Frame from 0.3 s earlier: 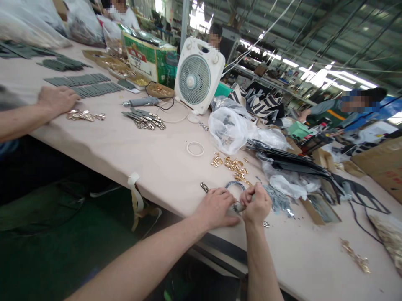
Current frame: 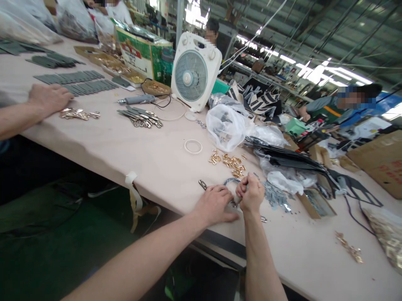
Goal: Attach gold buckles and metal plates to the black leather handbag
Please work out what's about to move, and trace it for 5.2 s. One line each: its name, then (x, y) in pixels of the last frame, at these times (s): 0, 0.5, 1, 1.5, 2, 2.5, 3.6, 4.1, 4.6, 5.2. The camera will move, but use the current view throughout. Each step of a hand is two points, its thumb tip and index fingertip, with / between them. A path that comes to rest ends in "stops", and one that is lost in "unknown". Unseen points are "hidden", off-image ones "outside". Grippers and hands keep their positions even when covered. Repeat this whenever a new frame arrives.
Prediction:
gray tape-wrapped hand tool: (242, 191) (241, 198) (240, 202) (243, 203) (242, 200) (227, 187) (235, 199) (219, 195) (217, 198) (249, 206)
left hand: (239, 218)/(235, 202) (238, 218)/(234, 203) (237, 217)/(235, 202) (238, 216)/(237, 192) (217, 216)/(221, 200) (218, 203)/(219, 204) (225, 212)/(222, 193) (220, 207)/(219, 197) (226, 213)/(220, 195) (225, 212)/(223, 192)
right hand: (252, 173)/(247, 184) (247, 181)/(242, 194) (247, 188)/(244, 203) (252, 188)/(245, 199) (254, 182)/(247, 192) (240, 168)/(235, 178) (244, 184)/(238, 194) (219, 186)/(216, 198) (230, 176)/(228, 189) (256, 185)/(249, 197)

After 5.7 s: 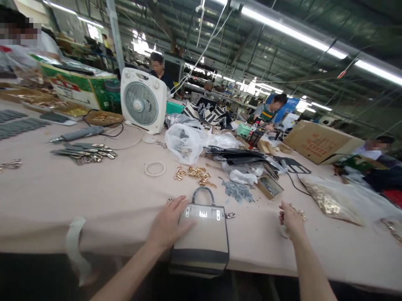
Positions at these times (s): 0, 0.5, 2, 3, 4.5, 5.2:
gray tape-wrapped hand tool: (251, 219) (287, 226) stops
long strip of white tape: (73, 247) (73, 247) hidden outside outside (156, 289)
left hand: (192, 221)/(190, 202) (174, 223)/(177, 210) unknown

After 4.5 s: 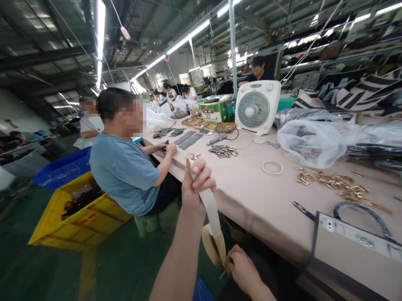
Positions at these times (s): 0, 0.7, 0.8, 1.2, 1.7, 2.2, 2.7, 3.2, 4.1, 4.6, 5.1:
long strip of white tape: (211, 213) (341, 264) (347, 269) (338, 261) (338, 269) (290, 270) (294, 273) (287, 270) (341, 259) (333, 266) (342, 272)
left hand: (196, 164)/(196, 163) (332, 256)/(347, 230) (341, 260)/(358, 236) (344, 264)/(358, 265) (350, 266)/(346, 276) (338, 258)/(333, 269) (341, 261)/(336, 273) (338, 256)/(334, 264) (334, 257)/(330, 222) (336, 260)/(345, 240) (352, 266)/(349, 275)
right hand: (234, 264)/(228, 263) (368, 275)/(360, 257) (365, 277)/(354, 256) (357, 270)/(348, 270) (349, 267)/(347, 273) outside outside outside outside/(398, 249) (345, 264)/(336, 261) (366, 282)/(360, 286)

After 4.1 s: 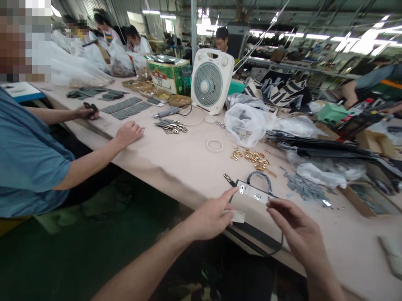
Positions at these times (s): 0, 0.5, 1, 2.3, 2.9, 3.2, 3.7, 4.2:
long strip of white tape: (237, 217) (231, 223) (236, 226) (194, 238) (231, 211) (233, 204) (228, 215) (232, 216)
left hand: (235, 215)/(239, 189) (235, 218)/(245, 201) (242, 220)/(240, 226) (233, 216)/(235, 222) (233, 207)/(237, 209) (232, 207)/(237, 195) (231, 212)/(238, 193) (234, 214)/(237, 219)
right hand: (272, 211)/(271, 201) (240, 219)/(235, 218) (248, 229)/(244, 233) (257, 193)/(258, 188) (260, 188)/(258, 185) (267, 188)/(268, 183) (233, 212)/(230, 208) (238, 215)/(236, 218)

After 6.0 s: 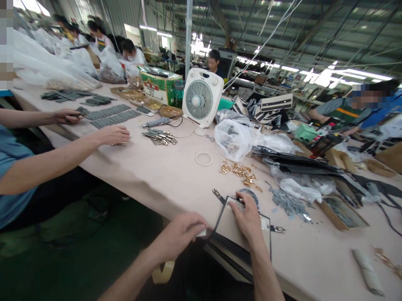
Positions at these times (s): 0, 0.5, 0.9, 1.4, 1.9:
beige handbag with black trim: (240, 232) (240, 232) (240, 232) (246, 240) outside
long strip of white tape: (168, 266) (156, 225) hidden hidden hidden
left hand: (205, 225)/(208, 232) (160, 186)/(160, 186) (167, 188)/(162, 178) (256, 241)/(248, 232) outside
right hand: (231, 201)/(236, 192) (245, 199)/(243, 193) (241, 241)/(246, 228) (226, 262)/(264, 247) outside

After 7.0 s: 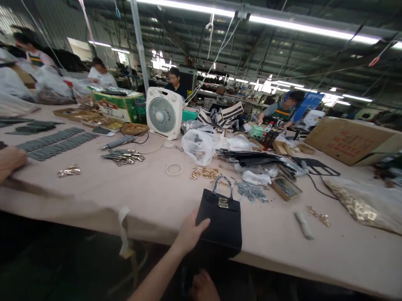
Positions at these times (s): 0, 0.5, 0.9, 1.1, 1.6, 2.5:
black leather handbag: (220, 224) (214, 234) (217, 232) (216, 231) (211, 229) (211, 231)
left hand: (209, 220)/(210, 211) (198, 232)/(206, 211) (219, 227)/(219, 216) (217, 227)/(217, 221) (218, 228)/(217, 223) (206, 216)/(209, 206)

